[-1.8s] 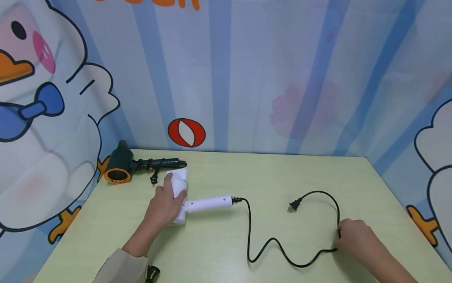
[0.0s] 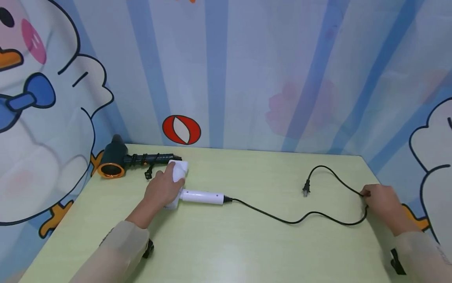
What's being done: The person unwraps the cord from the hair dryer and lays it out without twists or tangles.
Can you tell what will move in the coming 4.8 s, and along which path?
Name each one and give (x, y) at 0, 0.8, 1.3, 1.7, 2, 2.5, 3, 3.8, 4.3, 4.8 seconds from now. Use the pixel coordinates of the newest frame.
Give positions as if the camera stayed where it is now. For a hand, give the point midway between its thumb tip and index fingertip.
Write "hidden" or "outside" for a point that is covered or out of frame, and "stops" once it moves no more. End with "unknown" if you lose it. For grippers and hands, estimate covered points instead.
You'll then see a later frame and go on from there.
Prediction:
white hair dryer with black cord: (184, 193) (182, 180) (180, 172) stops
dark green hair dryer with orange ring and black cord: (127, 160) (127, 160) (127, 160) (127, 160) (127, 160) (121, 158) (123, 155) (118, 161) (110, 176) (101, 194)
left hand: (181, 168) (179, 158) (178, 152) (179, 152) (179, 152) (161, 147) (147, 149) (137, 159) (131, 172) (123, 193)
right hand: (353, 192) (362, 180) (346, 178) (341, 175) (342, 174) (348, 179) (343, 195) (304, 204) (293, 211) (290, 213)

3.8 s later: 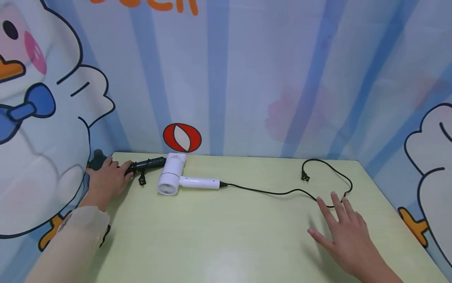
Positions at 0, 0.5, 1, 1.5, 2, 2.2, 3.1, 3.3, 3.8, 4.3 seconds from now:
dark green hair dryer with orange ring and black cord: (120, 169) (113, 184) (104, 202) (99, 223) (120, 232) (141, 233) (212, 234) (220, 233) stops
left hand: (138, 167) (132, 180) (124, 201) (120, 220) (143, 234) (163, 235) (222, 228) (230, 226) (226, 218) (214, 206)
right hand: (306, 208) (295, 216) (293, 218) (292, 216) (290, 215) (290, 216) (281, 217) (278, 216) (271, 214) (253, 214)

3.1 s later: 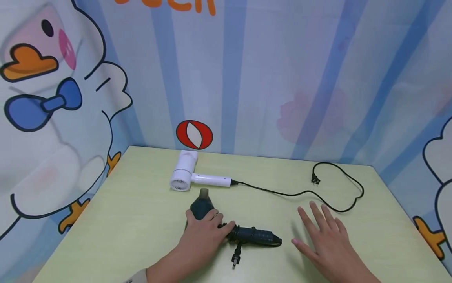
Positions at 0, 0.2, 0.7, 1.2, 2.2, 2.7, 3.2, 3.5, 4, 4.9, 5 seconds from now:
dark green hair dryer with orange ring and black cord: (220, 229) (228, 228) (227, 227) (226, 228) (227, 227) (228, 227) (227, 227) (227, 227) (226, 224) stops
left hand: (230, 224) (237, 223) (233, 215) (223, 203) (224, 201) (225, 201) (225, 202) (224, 202) (222, 200) (220, 194) (221, 196)
right hand: (289, 218) (286, 216) (279, 213) (261, 212) (240, 241) (239, 239) (239, 237) (243, 240) (257, 241) (271, 224) (272, 220)

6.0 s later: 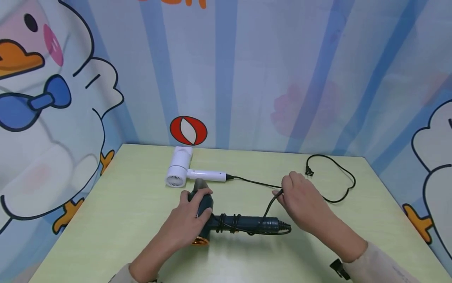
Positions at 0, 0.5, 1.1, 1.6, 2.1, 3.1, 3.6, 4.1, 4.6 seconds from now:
dark green hair dryer with orange ring and black cord: (216, 222) (208, 214) (205, 208) (203, 206) (203, 211) (203, 217) (199, 213) (197, 209) (196, 207)
left hand: (213, 194) (206, 188) (201, 184) (198, 182) (200, 185) (200, 190) (197, 188) (194, 185) (192, 184)
right hand: (277, 190) (277, 198) (276, 217) (276, 218) (282, 207) (289, 181) (290, 182) (286, 199) (280, 212)

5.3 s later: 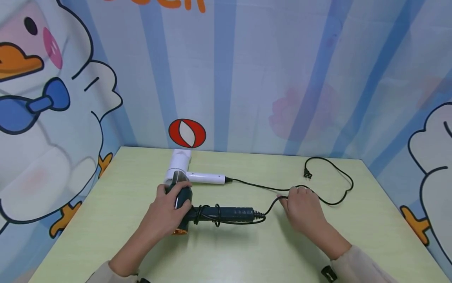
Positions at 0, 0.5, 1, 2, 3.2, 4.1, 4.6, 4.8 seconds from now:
right hand: (282, 198) (281, 184) (281, 176) (284, 179) (277, 220) (299, 218) (308, 222) (314, 222)

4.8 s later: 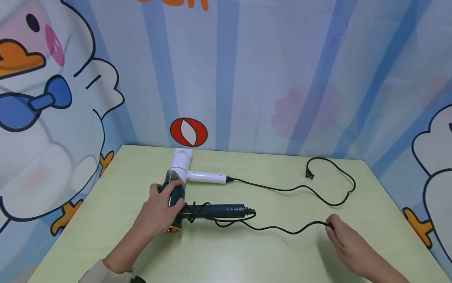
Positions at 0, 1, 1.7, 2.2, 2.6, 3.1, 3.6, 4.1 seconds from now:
right hand: (316, 222) (333, 244) (339, 247) (347, 244) (343, 240) (315, 213) (283, 201) (259, 208)

